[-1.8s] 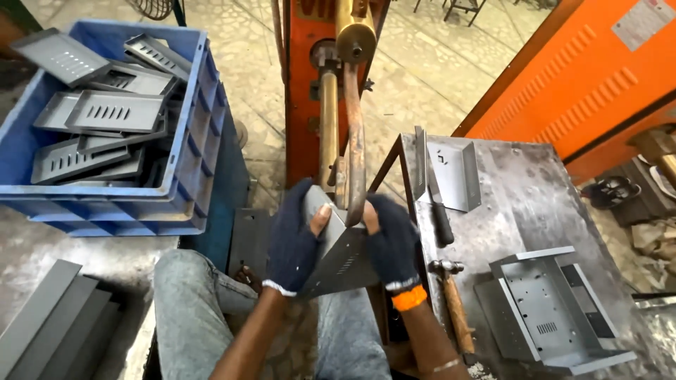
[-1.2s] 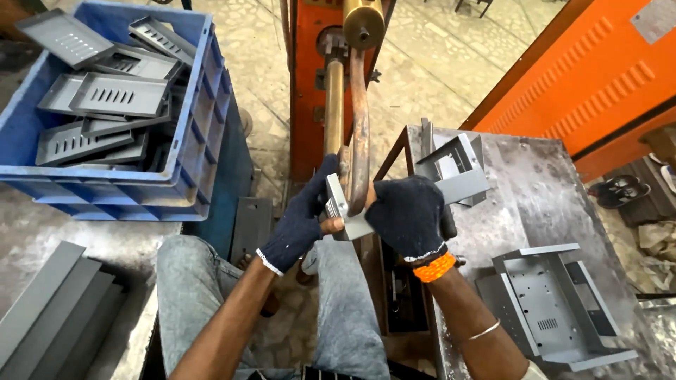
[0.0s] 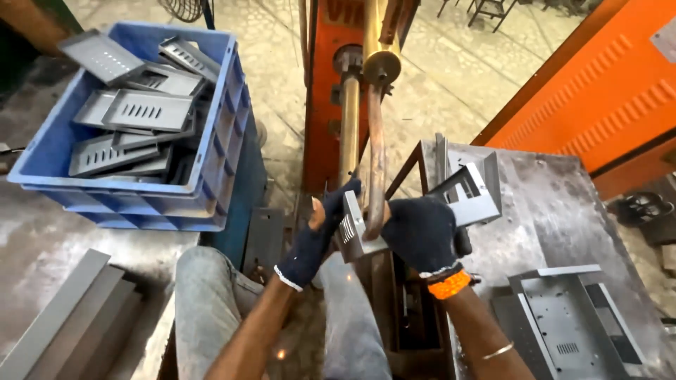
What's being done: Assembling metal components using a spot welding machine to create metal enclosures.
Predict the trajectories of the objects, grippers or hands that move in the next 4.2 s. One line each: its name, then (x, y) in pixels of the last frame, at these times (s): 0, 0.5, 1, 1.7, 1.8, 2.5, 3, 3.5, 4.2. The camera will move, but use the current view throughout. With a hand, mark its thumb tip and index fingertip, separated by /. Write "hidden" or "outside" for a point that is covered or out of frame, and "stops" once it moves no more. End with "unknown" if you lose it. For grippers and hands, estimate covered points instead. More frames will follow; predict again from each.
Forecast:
grey metal enclosure with window cutout: (417, 209) (360, 283) (408, 273) (407, 267) (407, 268) (328, 265) (300, 196) (300, 188) (304, 184)
ball-peen hammer with wooden handle: (473, 283) (473, 283) (485, 322) outside (390, 371) (474, 318) stops
left hand: (313, 199)/(354, 184) (279, 261)/(298, 250) (349, 269)/(353, 288) (351, 274)/(353, 294) (350, 275)/(352, 299) (344, 245)/(331, 268) (345, 191)/(321, 207) (344, 190)/(327, 201) (341, 192)/(329, 195)
right hand: (385, 217)/(390, 218) (408, 270)/(402, 278) (467, 304)/(476, 307) outside/(383, 367) (376, 367)/(383, 357) (467, 304)/(474, 285) (376, 236)/(390, 188) (365, 233)/(383, 190) (388, 221)/(386, 188)

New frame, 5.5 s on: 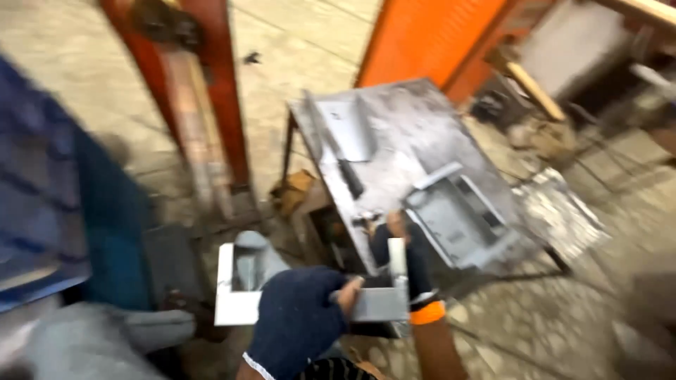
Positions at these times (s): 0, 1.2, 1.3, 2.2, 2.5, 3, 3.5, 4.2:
grey metal enclosure with window cutout: (312, 287) (463, 211) stops
flat file with black handle: (336, 148) (336, 138) (336, 134) (231, 215) (231, 226) (233, 231) (235, 236) (238, 231)
left hand: (350, 273)/(334, 284) (186, 242)/(204, 254) (162, 219)/(178, 221) (187, 154)/(197, 131) (177, 140)/(200, 130) (180, 144)/(204, 135) (184, 148)/(206, 137) (188, 155)/(210, 144)
right hand: (419, 209)/(402, 228) (347, 167)/(343, 162) (343, 160)/(340, 170) (274, 322)/(272, 271) (224, 236)/(222, 257) (224, 238)/(224, 261) (230, 243)/(220, 261) (239, 246)/(230, 265)

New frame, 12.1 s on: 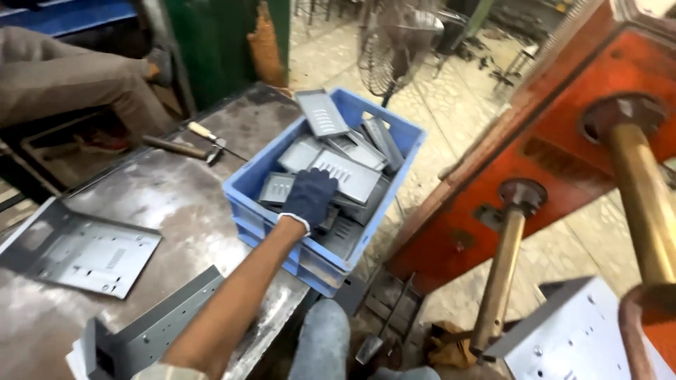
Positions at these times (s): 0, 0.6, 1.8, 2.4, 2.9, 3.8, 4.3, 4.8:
bent perforated metal base panel: (576, 332) outside outside outside outside outside outside outside
louvered metal side panel: (344, 175) (355, 192) (412, 367) outside outside outside outside outside
left hand: (331, 202)/(334, 187) (342, 200)/(336, 190) (413, 377)/outside outside outside outside/(462, 368) outside/(469, 348) outside/(475, 349)
right hand: (494, 367)/(488, 355) (524, 359)/(517, 344) outside outside outside outside outside outside

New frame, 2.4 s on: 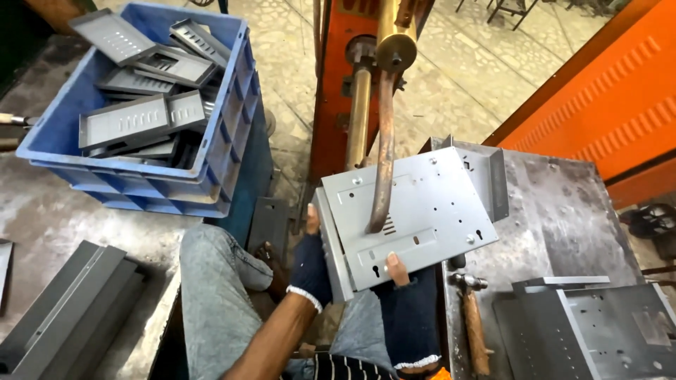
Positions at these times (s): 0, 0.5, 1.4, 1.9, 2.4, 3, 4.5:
bent perforated metal base panel: (410, 216) (405, 224) (400, 188) (403, 182) (404, 179) (398, 178) (406, 200)
louvered metal side panel: (332, 245) (331, 248) (330, 218) (334, 203) (335, 200) (335, 202) (383, 267)
left hand: (308, 209)/(338, 219) (307, 205)/(332, 204) (364, 276)/(308, 195) (365, 260)/(315, 180) (366, 259)/(320, 178) (364, 257)/(320, 181) (338, 233)/(352, 226)
right hand: (391, 273)/(400, 248) (392, 267)/(400, 242) (398, 230)/(399, 207) (402, 222)/(389, 210) (402, 219)/(392, 207) (377, 241)/(390, 209) (428, 222)/(427, 202)

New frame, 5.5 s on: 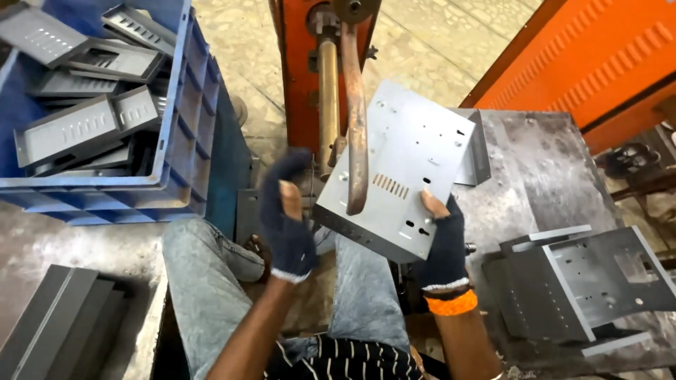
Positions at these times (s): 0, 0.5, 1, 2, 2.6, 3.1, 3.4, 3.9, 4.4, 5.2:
ball-peen hammer with wooden handle: (468, 253) (468, 253) (468, 253) (468, 253) (468, 253) (468, 253) (468, 253) (462, 280) (456, 272) (471, 294)
bent perforated metal base panel: (397, 169) (390, 166) (390, 165) (368, 140) (349, 147) (331, 154) (314, 162) (313, 172) (314, 169) (310, 180)
louvered metal side panel: (364, 236) (376, 235) (380, 239) (376, 214) (340, 221) (316, 225) (314, 235) (312, 244) (318, 240) (318, 249)
left hand: (292, 187)/(301, 162) (326, 208)/(341, 191) (329, 224)/(339, 207) (336, 221)/(308, 178) (296, 216)/(283, 178) (268, 209)/(263, 175) (239, 178)/(264, 179) (244, 179)/(265, 181) (252, 180)/(268, 180) (246, 192)/(262, 185)
right hand: (427, 197)/(419, 177) (423, 182)/(412, 163) (420, 188)/(417, 164) (406, 150)/(393, 141) (390, 160)/(375, 149) (380, 166)/(368, 153) (401, 167)/(392, 161) (450, 267)/(451, 269) (430, 279)/(443, 236) (453, 274)/(434, 264)

